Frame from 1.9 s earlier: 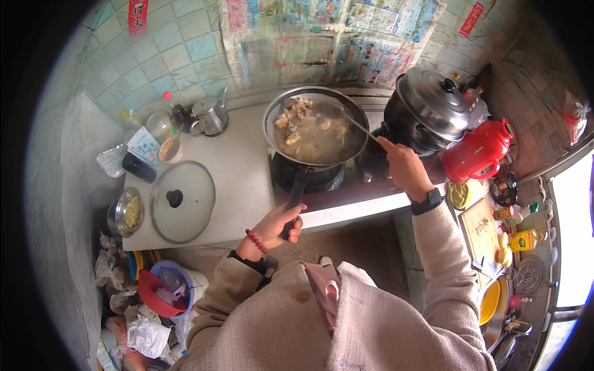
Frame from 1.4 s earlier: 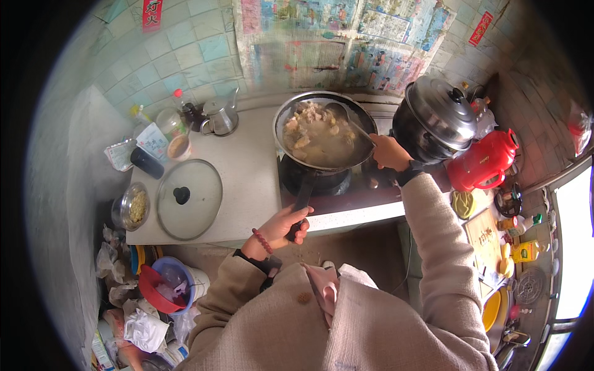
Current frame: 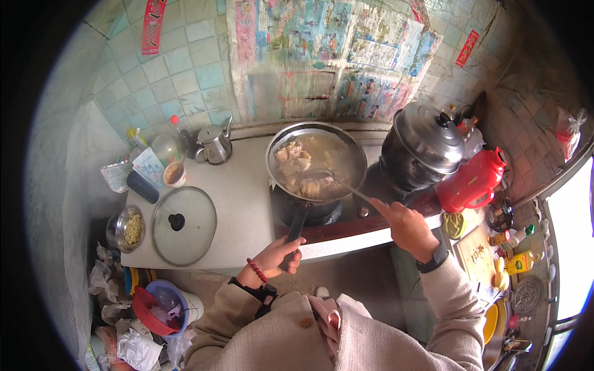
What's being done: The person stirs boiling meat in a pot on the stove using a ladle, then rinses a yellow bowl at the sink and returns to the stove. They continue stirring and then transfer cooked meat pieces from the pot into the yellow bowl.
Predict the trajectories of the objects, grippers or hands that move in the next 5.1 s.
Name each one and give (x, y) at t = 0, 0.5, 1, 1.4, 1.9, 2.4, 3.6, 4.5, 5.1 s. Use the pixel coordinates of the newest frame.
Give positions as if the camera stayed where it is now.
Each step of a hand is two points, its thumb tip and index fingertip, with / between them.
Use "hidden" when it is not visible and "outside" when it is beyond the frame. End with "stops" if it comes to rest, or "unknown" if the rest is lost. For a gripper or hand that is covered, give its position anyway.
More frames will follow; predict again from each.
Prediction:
metal ladle: (340, 183) (340, 197) (332, 192) (336, 192) (333, 132) (323, 162) (336, 174) (342, 172) (349, 186)
right hand: (396, 220)/(376, 197) (386, 228)/(370, 209) (359, 227)/(355, 209) (370, 224)/(361, 208) (358, 162)/(352, 147) (357, 182)/(348, 172) (362, 205)/(357, 191) (359, 200)/(355, 182) (379, 232)/(372, 211)

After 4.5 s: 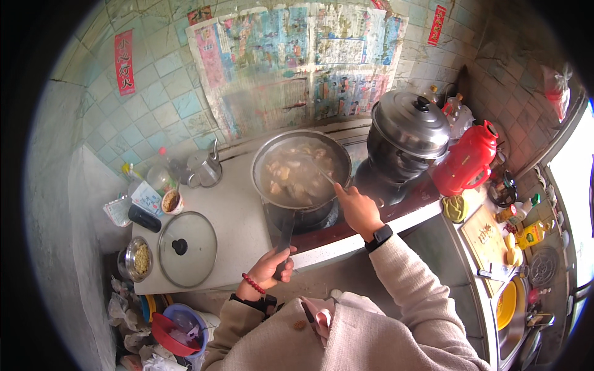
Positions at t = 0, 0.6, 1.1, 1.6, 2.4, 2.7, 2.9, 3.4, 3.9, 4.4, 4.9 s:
metal ladle: (325, 176) (332, 189) (331, 196) (326, 202) (320, 205) (319, 194) (321, 185) (331, 200) (331, 200) (331, 200) hidden
left hand: (286, 249)/(293, 251) (286, 251)/(293, 251) (286, 251)/(294, 250) (286, 251)/(293, 251) (286, 251)/(293, 251) (286, 250)/(293, 251) (287, 249)/(294, 250) (272, 251)/(288, 258) (294, 271)/(299, 274) (338, 277)/(339, 282) (408, 301)/(405, 315)
right hand: (347, 201)/(339, 184) (371, 231)/(359, 210) (376, 235)/(360, 214) (384, 243)/(363, 218) (372, 240)/(351, 221) (355, 223)/(344, 207) (351, 218)/(342, 201) (369, 243)/(369, 221) (381, 303)/(383, 296) (477, 307)/(477, 304) (500, 327)/(499, 330)

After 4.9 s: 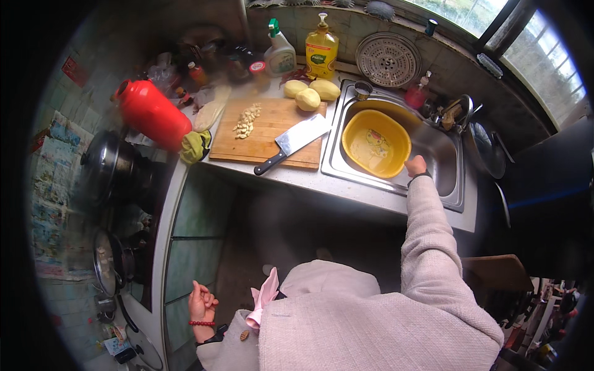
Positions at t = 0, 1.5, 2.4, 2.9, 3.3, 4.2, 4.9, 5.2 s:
yellow plastic bowl: (376, 143) (400, 144) (400, 150) (400, 154) (412, 146) (415, 157) (395, 134) (399, 113)
left hand: (191, 281)/(203, 290) (304, 167)/(306, 172) (380, 161)/(377, 158) (377, 162)/(375, 159) (376, 148)/(377, 150) (374, 153)/(374, 159) (372, 142)/(371, 133) (375, 130)/(376, 128)
right hand: (405, 162)/(409, 164) (430, 164)/(432, 161) (430, 123)/(430, 114) (434, 143)/(432, 138) (451, 146)/(447, 143) (456, 167)/(454, 163) (446, 142)/(441, 134) (417, 122)/(417, 111)

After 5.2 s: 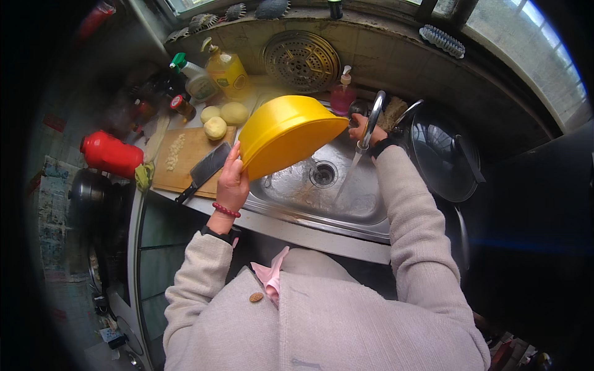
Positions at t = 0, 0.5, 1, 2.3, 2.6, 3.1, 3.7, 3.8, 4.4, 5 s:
yellow plastic bowl: (290, 133) (273, 126) (268, 129) (146, 349) outside outside (129, 346) (126, 339) (119, 326) (117, 324)
left hand: (245, 165)/(246, 162) (228, 167)/(227, 167) (225, 172)/(224, 170) (172, 367)/(167, 365) outside outside (156, 361)/(155, 360) (150, 355)/(149, 354) (132, 340)/(132, 338) (129, 338)/(130, 338)
right hand: (346, 131)/(353, 115) (368, 127)/(366, 123) (381, 155)/(381, 146) (172, 272)/(168, 271) (160, 280)/(158, 278) (144, 277)/(145, 276) (149, 289)/(150, 288) (148, 289)/(149, 288) (150, 295)/(149, 292) (133, 281)/(133, 279)

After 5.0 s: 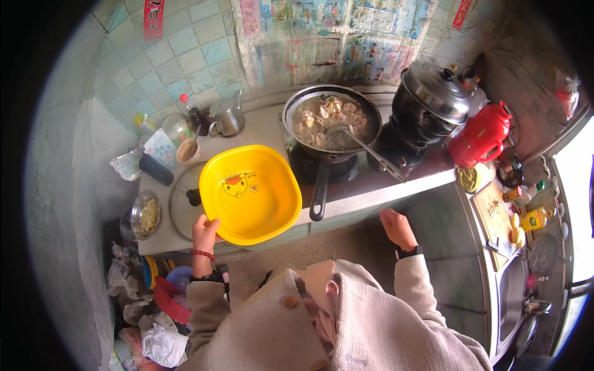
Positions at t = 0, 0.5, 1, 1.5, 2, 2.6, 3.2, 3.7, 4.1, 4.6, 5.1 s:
yellow plastic bowl: (251, 195) (250, 192) (245, 193) (242, 196) (242, 196) (242, 196) (242, 196) (242, 196) (245, 197) (218, 193) (212, 195)
glass lid with black knob: (186, 199) (186, 199) (186, 199) (186, 199) (188, 206) (179, 207) (164, 211) (165, 216) stops
left hand: (217, 217)/(217, 217) (213, 216)/(213, 218) (199, 215)/(199, 214) (198, 225)/(192, 224) (197, 208)/(193, 198) (198, 196)/(200, 195) (191, 200)/(191, 197) (193, 215)/(192, 217) (211, 225)/(211, 226) (179, 209)/(179, 210) (169, 218)/(171, 217)
right hand: (383, 216)/(381, 212) (375, 216)/(373, 212) (380, 222)/(379, 218) (379, 222)/(377, 217) (377, 226)/(374, 222) (382, 239)/(380, 234) (378, 235)/(376, 230) (416, 209)/(413, 205) (414, 188)/(409, 183) (409, 199)/(405, 195) (416, 184)/(413, 177)

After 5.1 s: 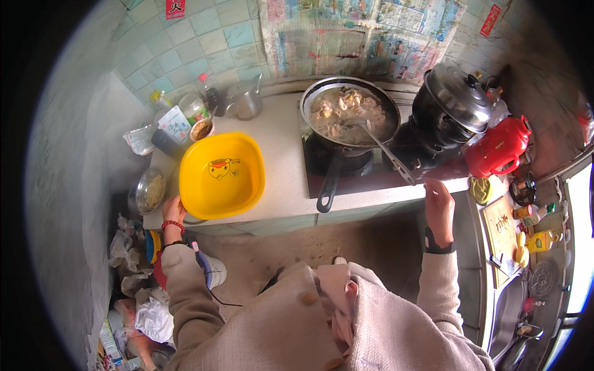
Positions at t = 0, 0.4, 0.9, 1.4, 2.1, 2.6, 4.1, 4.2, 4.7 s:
metal ladle: (377, 142) (374, 138) (382, 133) (375, 136) (371, 118) (385, 98) (395, 135) (391, 141) (372, 132)
left hand: (177, 194)/(179, 194) (197, 177)/(208, 176) (321, 169)/(331, 177) (338, 176)/(342, 183) stops
right hand: (428, 187)/(426, 180) (391, 172)/(394, 152) (427, 164)/(419, 150) (410, 166)/(403, 150) (408, 152)/(396, 132) (404, 128)/(400, 113) (451, 168)/(435, 149) (442, 171)/(427, 153) (398, 157)/(398, 152)

